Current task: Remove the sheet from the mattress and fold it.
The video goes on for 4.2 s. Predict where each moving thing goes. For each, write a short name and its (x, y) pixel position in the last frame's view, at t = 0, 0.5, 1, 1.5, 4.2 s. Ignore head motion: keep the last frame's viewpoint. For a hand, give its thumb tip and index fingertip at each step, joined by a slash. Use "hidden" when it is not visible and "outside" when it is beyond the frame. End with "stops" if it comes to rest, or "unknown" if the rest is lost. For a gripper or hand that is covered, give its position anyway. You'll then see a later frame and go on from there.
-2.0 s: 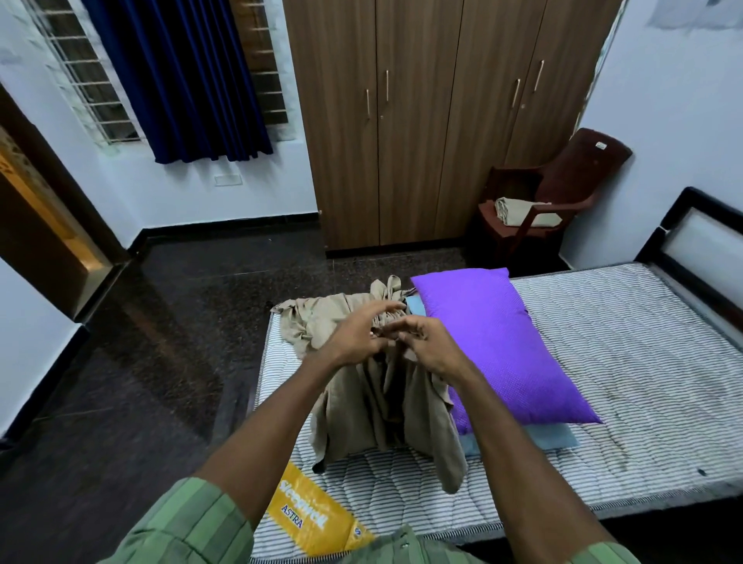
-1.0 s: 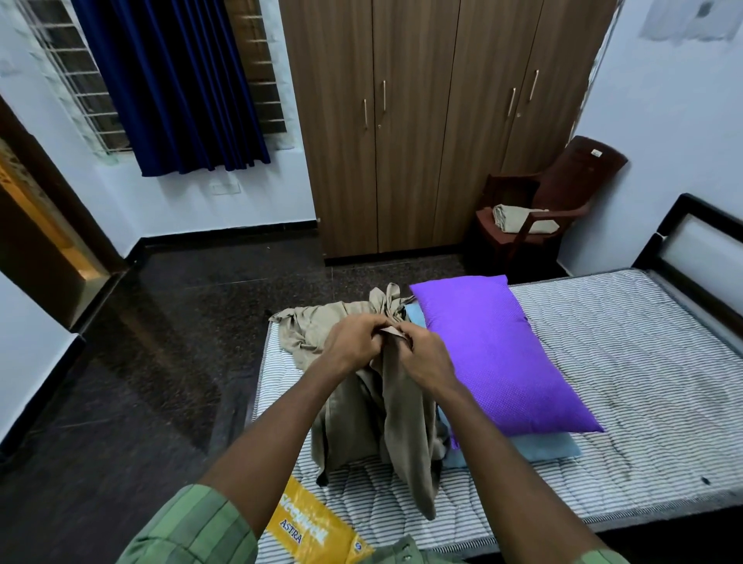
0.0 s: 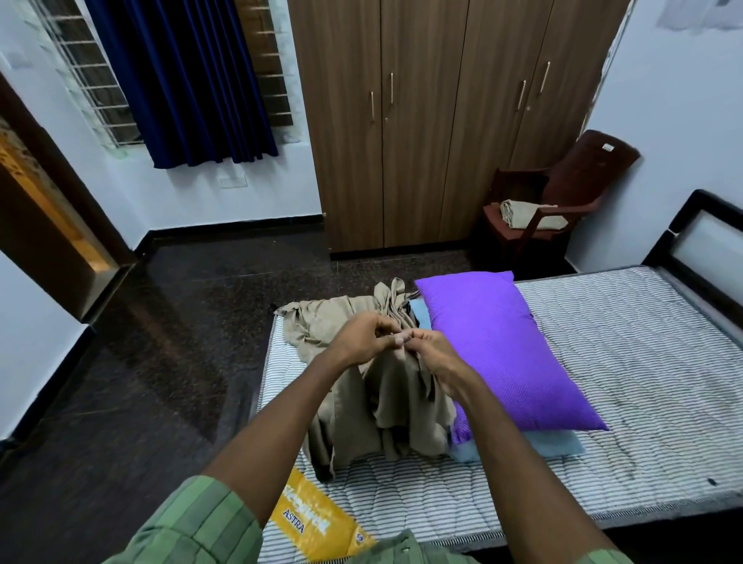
beige bed sheet: (369, 386) (369, 383) (363, 401) (366, 387) (346, 344)
left hand: (400, 341)/(404, 335) (360, 310)/(361, 321) (368, 341)/(373, 341) (354, 353)/(358, 346) (366, 352)/(378, 315)
right hand: (402, 347)/(394, 348) (420, 346)/(412, 352) (369, 390)/(366, 386) (400, 451)/(401, 438) (371, 342)/(370, 334)

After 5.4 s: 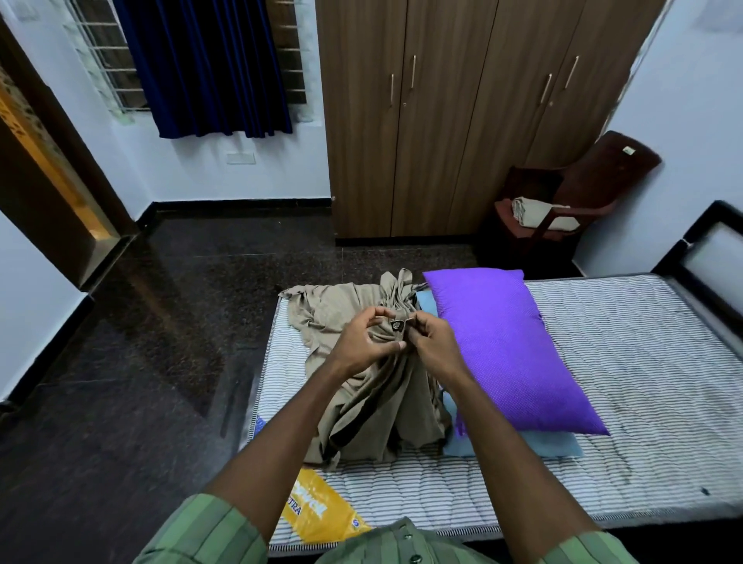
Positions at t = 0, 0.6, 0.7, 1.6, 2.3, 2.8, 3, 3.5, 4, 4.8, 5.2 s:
beige bed sheet: (374, 384) (366, 371) (366, 370) (371, 371) (349, 396) (332, 389) (360, 432) outside hidden hidden hidden
left hand: (403, 346)/(394, 318) (412, 313)/(408, 323) (406, 308)/(406, 317) (405, 317)/(410, 312) (410, 352)/(390, 352) (452, 406)/(432, 402) (546, 461)/(523, 442) unknown
right hand: (408, 330)/(398, 327) (417, 319)/(421, 314) (418, 318)/(422, 313) (423, 307)/(428, 308) (415, 337)/(416, 332) (481, 393)/(484, 390) (604, 455)/(615, 454) unknown

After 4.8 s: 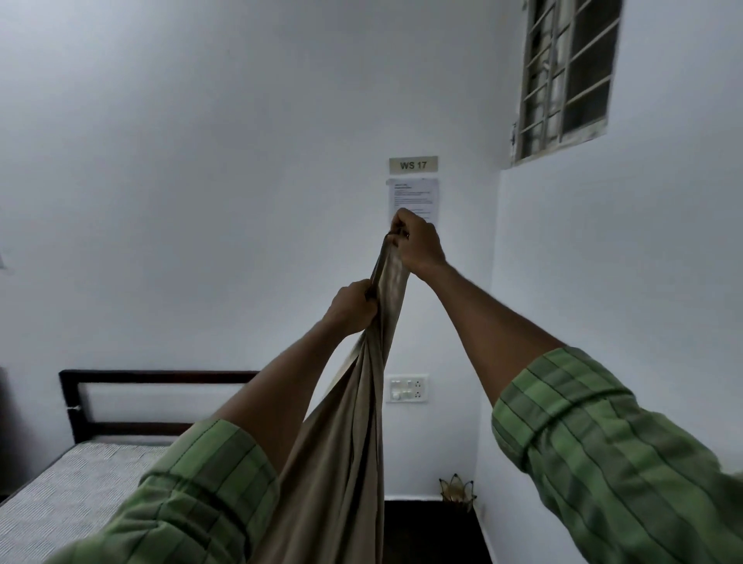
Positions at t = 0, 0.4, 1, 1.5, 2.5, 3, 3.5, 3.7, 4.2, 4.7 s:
beige bed sheet: (342, 448) (422, 390) (411, 371) (343, 392) (200, 431) (223, 418) (208, 450) (193, 467) (206, 470) (216, 455)
left hand: (366, 303)/(373, 304) (416, 269)/(427, 271) (335, 241)/(341, 244) (298, 296)/(285, 299) (142, 323)/(124, 339) (161, 339)/(164, 341) (164, 283)/(184, 281) (165, 275)/(177, 280) (178, 287)/(173, 307) (133, 343)/(124, 349)
right hand: (398, 241)/(396, 236) (448, 207)/(448, 202) (355, 184)/(359, 180) (306, 187)/(310, 183) (241, 206)/(241, 202) (258, 207)/(250, 194) (145, 270)/(171, 279) (166, 296)/(183, 303) (183, 245)/(179, 263) (223, 213)/(229, 235)

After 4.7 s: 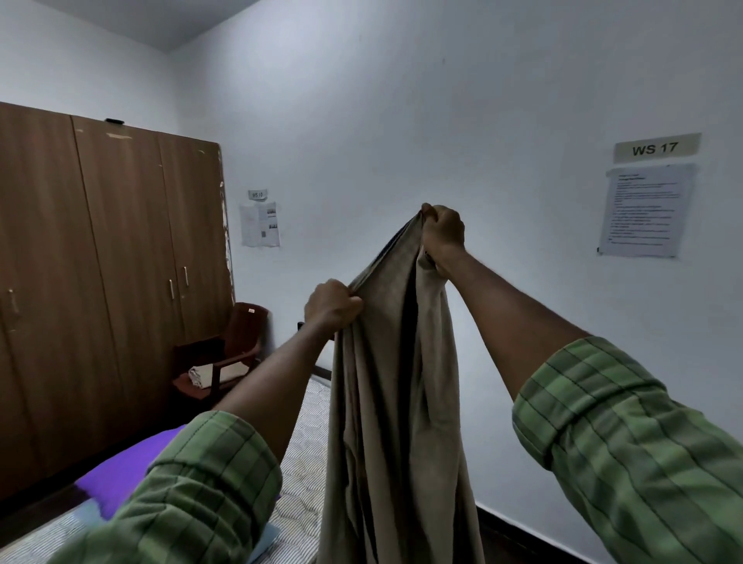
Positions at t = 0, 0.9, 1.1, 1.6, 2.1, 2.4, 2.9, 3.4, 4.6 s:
beige bed sheet: (397, 413) (417, 417) (421, 415) (406, 422) (398, 430) (397, 428) (403, 442) (389, 443) (418, 434)
left hand: (352, 307)/(346, 311) (402, 297)/(411, 300) (400, 292)/(409, 296) (389, 321)/(370, 326) (380, 301)/(366, 323) (391, 322)/(367, 329) (368, 273)/(361, 299) (390, 266)/(380, 293) (411, 373)/(398, 355)
right hand: (428, 208)/(430, 227) (429, 206)/(434, 224) (428, 208)/(426, 230) (432, 221)/(430, 241) (443, 222)/(441, 242) (458, 220)/(453, 240) (391, 292)/(395, 299) (395, 296)/(389, 298) (439, 259)/(431, 259)

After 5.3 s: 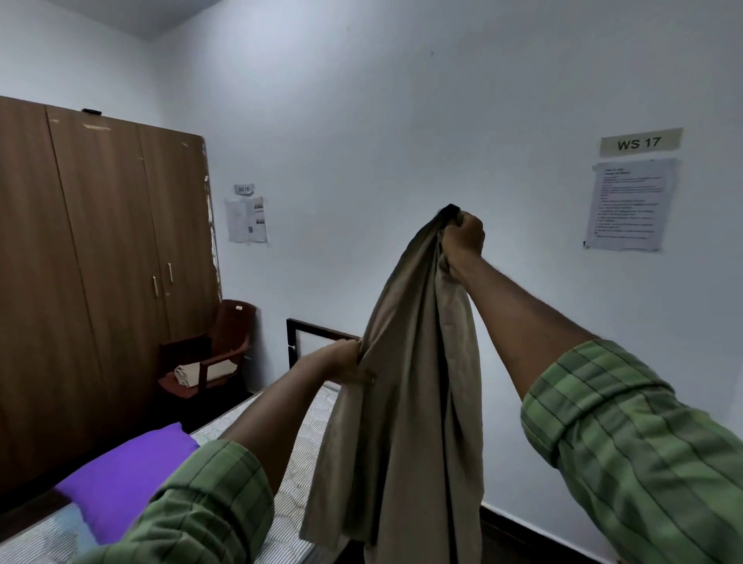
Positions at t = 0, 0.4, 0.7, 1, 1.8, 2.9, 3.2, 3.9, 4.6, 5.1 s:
beige bed sheet: (406, 407) (398, 406) (379, 429) (394, 410) (421, 394) (440, 395) (437, 384) (403, 437) (405, 460) (400, 466)
left hand: (367, 382)/(361, 360) (330, 299)/(321, 320) (389, 279)/(389, 296) (397, 302)/(366, 308) (404, 367)/(398, 373) (404, 434)/(398, 407) (315, 349)/(317, 348) (336, 291)/(328, 301) (363, 308)/(351, 321) (395, 324)/(385, 330)
right hand: (454, 225)/(444, 227) (457, 253)/(475, 259) (383, 306)/(387, 299) (403, 303)/(398, 294) (447, 226)/(447, 247) (466, 220)/(460, 247) (495, 244)/(487, 260) (439, 309)/(452, 303) (430, 316)/(445, 322) (445, 315)/(442, 317)

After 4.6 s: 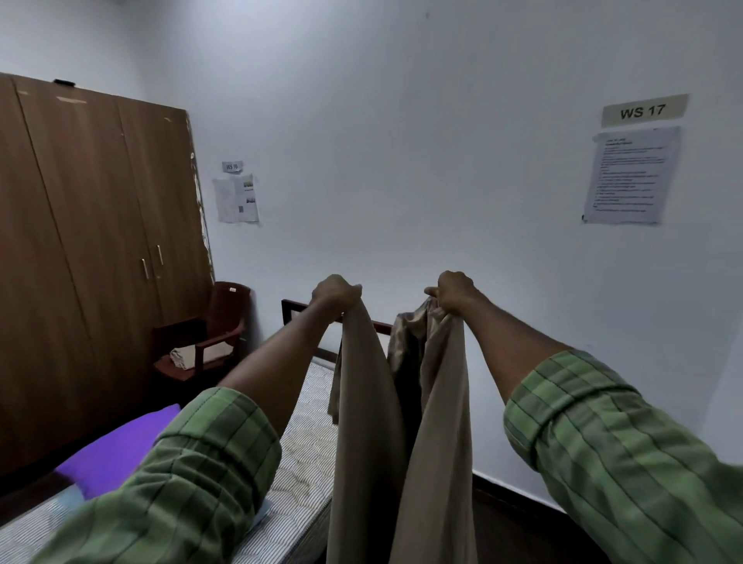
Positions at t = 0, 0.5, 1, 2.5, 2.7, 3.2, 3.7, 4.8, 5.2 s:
beige bed sheet: (404, 436) (399, 442) (401, 448) (419, 412) (428, 416) (436, 409) (421, 411) (416, 442) (407, 435)
left hand: (359, 286)/(347, 299) (393, 301)/(383, 307) (382, 307)/(385, 306) (374, 349)/(372, 345) (381, 355)/(383, 358) (359, 420)/(352, 388) (300, 302)/(302, 304) (393, 293)/(396, 299) (404, 256)/(402, 260)
right hand: (428, 293)/(443, 299) (443, 292)/(440, 293) (399, 306)/(389, 303) (460, 251)/(437, 244) (472, 249)/(448, 241) (505, 239)/(480, 221) (533, 250)/(518, 246) (423, 285)/(415, 288) (405, 270)/(399, 270)

